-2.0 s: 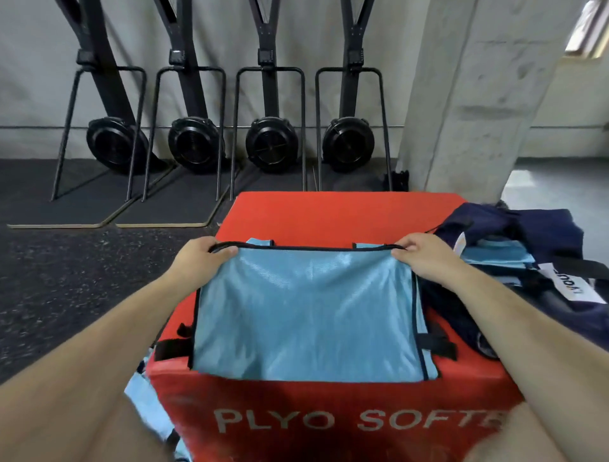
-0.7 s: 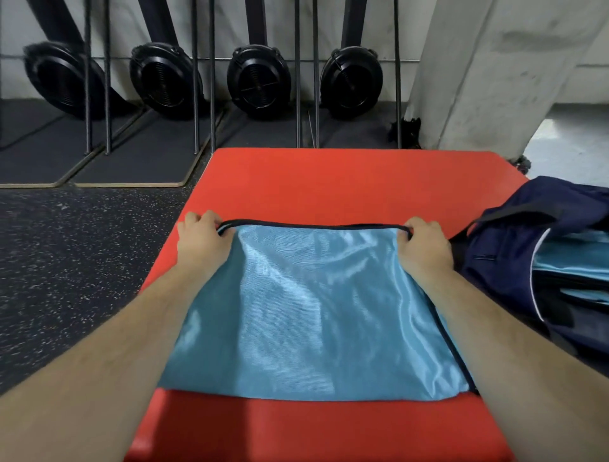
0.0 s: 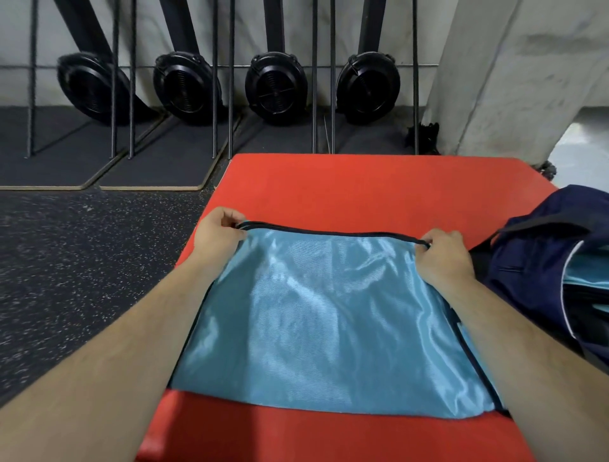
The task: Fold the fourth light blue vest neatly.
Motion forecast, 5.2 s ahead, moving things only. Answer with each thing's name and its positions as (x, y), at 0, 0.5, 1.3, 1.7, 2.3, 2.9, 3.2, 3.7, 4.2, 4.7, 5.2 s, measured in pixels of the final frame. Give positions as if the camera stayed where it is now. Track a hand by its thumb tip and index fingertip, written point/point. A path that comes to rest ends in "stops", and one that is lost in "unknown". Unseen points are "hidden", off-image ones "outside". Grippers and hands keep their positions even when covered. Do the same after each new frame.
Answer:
light blue vest with black trim: (328, 319) (332, 312) (317, 305) (328, 306) (309, 299) (315, 307) (323, 310) (325, 321) (325, 323) (331, 340) (333, 345)
left hand: (242, 235)/(242, 221) (271, 237)/(274, 234) (307, 249)/(297, 227) (328, 265)/(323, 244) (452, 329)/(430, 284) (388, 330)/(372, 289) (304, 340)/(285, 298) (250, 367)/(231, 320) (250, 402)/(251, 362) (203, 414)/(214, 400) (203, 410)/(214, 404)
right hand: (423, 243)/(423, 244) (411, 249)/(410, 222) (350, 252)/(357, 227) (379, 262)/(385, 241) (462, 295)/(472, 292) (402, 328)/(406, 299) (405, 339)/(409, 302) (290, 386)/(292, 331) (331, 397)/(320, 355) (361, 400)/(364, 395) (250, 435)/(252, 396)

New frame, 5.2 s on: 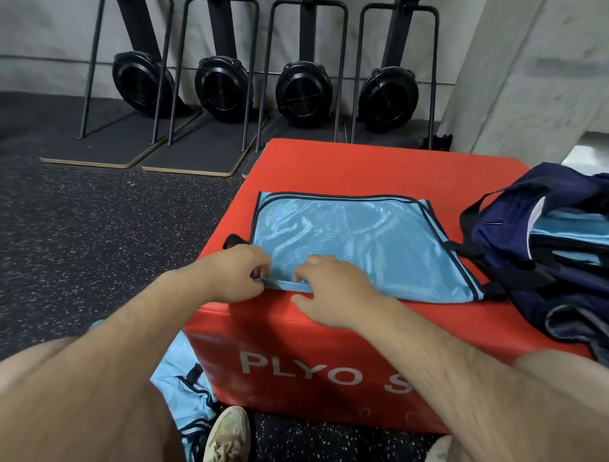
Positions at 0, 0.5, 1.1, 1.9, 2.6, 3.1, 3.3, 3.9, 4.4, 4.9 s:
light blue vest with black trim: (352, 245) (342, 232) (380, 189) (346, 259) (346, 263) (338, 264) (329, 267) (349, 255) (327, 247) (328, 247)
left hand: (257, 283)/(265, 281) (252, 244)/(254, 242) (218, 59)/(215, 64) (272, 184)/(269, 186) (335, 212)/(326, 199) (303, 207)/(291, 193) (274, 197)/(269, 196) (266, 209)/(251, 210) (247, 192)/(242, 178) (307, 172)/(312, 167)
right hand: (292, 292)/(293, 276) (428, 271)/(420, 262) (594, 99)/(597, 97) (438, 203)/(445, 189) (384, 213)/(396, 202) (382, 212)/(392, 199) (324, 220)/(326, 210) (228, 276)/(228, 259) (218, 255)/(222, 255) (304, 260)/(296, 240)

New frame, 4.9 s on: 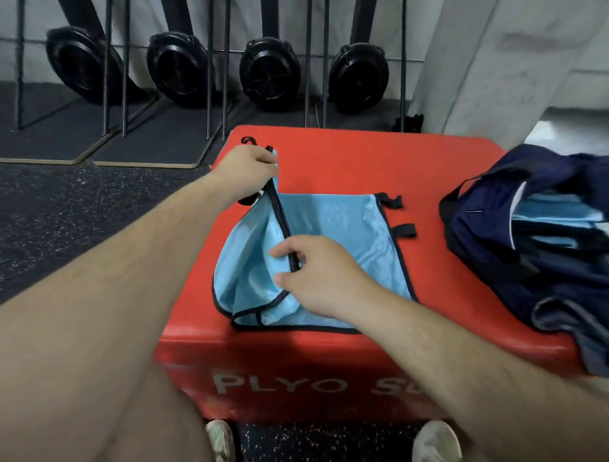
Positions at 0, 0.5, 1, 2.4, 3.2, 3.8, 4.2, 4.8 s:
light blue vest with black trim: (304, 252) (341, 269) (351, 257) (344, 262) (344, 272) (346, 274) (349, 261) (357, 272)
left hand: (276, 167)/(281, 161) (378, 191)/(375, 186) (392, 221)/(387, 201) (373, 173)/(371, 179) (345, 207)/(343, 192) (346, 232)/(341, 216) (348, 267)/(340, 239) (363, 356)/(368, 310)
right hand: (278, 274)/(267, 250) (384, 285)/(378, 261) (347, 296)/(322, 259) (379, 260)/(374, 253) (358, 208)/(362, 192) (355, 235)/(356, 214) (357, 269)/(354, 238) (383, 372)/(367, 302)

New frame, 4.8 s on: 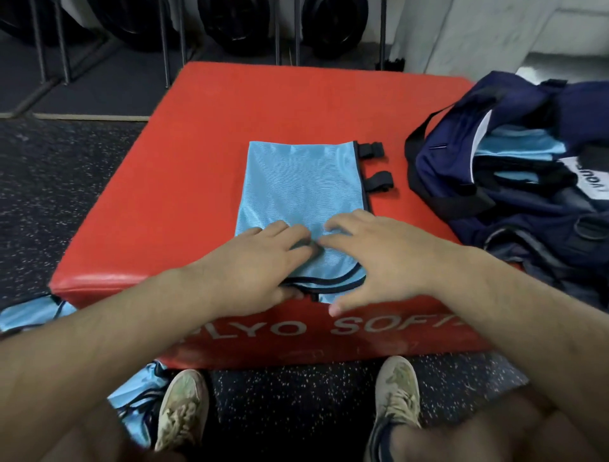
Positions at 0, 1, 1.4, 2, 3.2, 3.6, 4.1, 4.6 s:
light blue vest with black trim: (303, 210) (310, 209) (307, 203) (307, 198) (314, 186) (318, 184) (307, 177) (308, 176)
left hand: (307, 295)/(317, 250) (271, 233)/(260, 225) (276, 199)/(271, 196) (265, 195)/(254, 193) (324, 196)/(320, 165) (348, 213)/(340, 186) (345, 193)/(352, 194) (340, 199)/(360, 183)
right hand: (326, 308)/(317, 242) (370, 219)/(385, 212) (325, 212)/(352, 190) (371, 217)/(377, 205) (319, 180)/(323, 153) (362, 171)/(365, 156) (344, 200)/(365, 195) (375, 203)/(376, 199)

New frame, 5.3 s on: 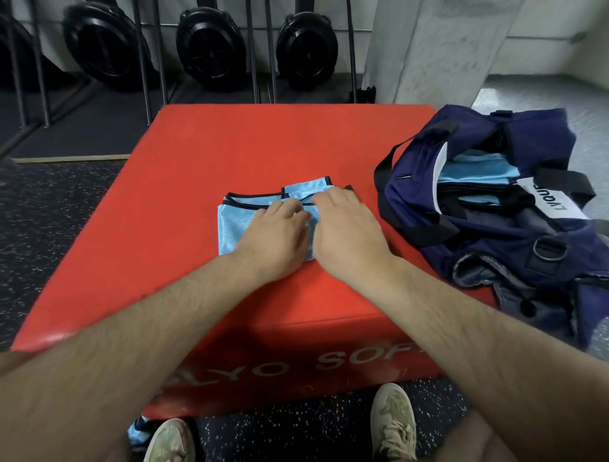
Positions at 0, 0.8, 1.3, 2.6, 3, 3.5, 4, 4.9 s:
light blue vest with black trim: (281, 219) (282, 226) (267, 234) (245, 252) (251, 247) (247, 248) stops
left hand: (307, 230)/(305, 227) (278, 210)/(279, 188) (253, 220)/(245, 214) (224, 256)/(219, 241) (231, 223)/(226, 214) (258, 278)/(233, 213) (252, 281)/(241, 209) (230, 264)/(228, 242)
right hand: (325, 223)/(318, 205) (290, 217)/(294, 186) (263, 231)/(265, 204) (267, 239)/(273, 239) (271, 223)/(273, 219) (258, 224)/(254, 211) (242, 276)/(244, 215) (263, 260)/(275, 238)

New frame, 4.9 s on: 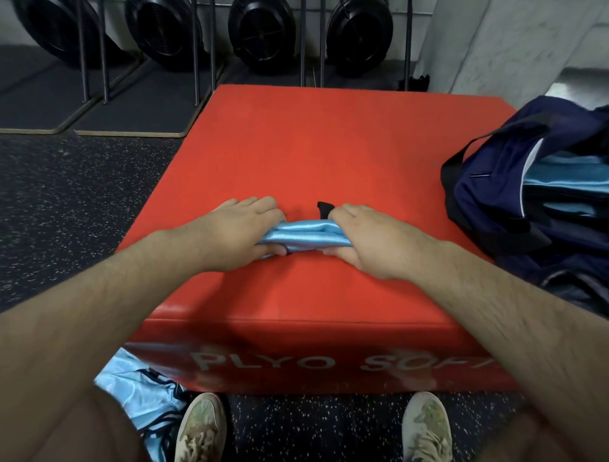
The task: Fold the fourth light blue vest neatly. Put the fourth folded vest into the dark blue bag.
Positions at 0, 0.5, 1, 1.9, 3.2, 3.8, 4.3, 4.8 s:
light blue vest with black trim: (304, 235) (297, 241) (307, 250) (312, 188) outside outside outside (579, 161)
dark blue duffel bag: (538, 200) (538, 200) (538, 200) (538, 200) (538, 200) (534, 228) (540, 220) (538, 217)
left hand: (290, 253)/(286, 229) (308, 248)/(294, 205) (303, 261)/(306, 193) (301, 191)/(303, 174) (551, 124)/(529, 89) (527, 160)/(536, 128) (560, 129)/(577, 85) (546, 132)/(571, 89)
right hand: (322, 251)/(334, 230) (303, 229)/(298, 204) (303, 247)/(320, 230) (320, 173)/(352, 158) outside outside (587, 136)/outside (530, 148)/(547, 153)

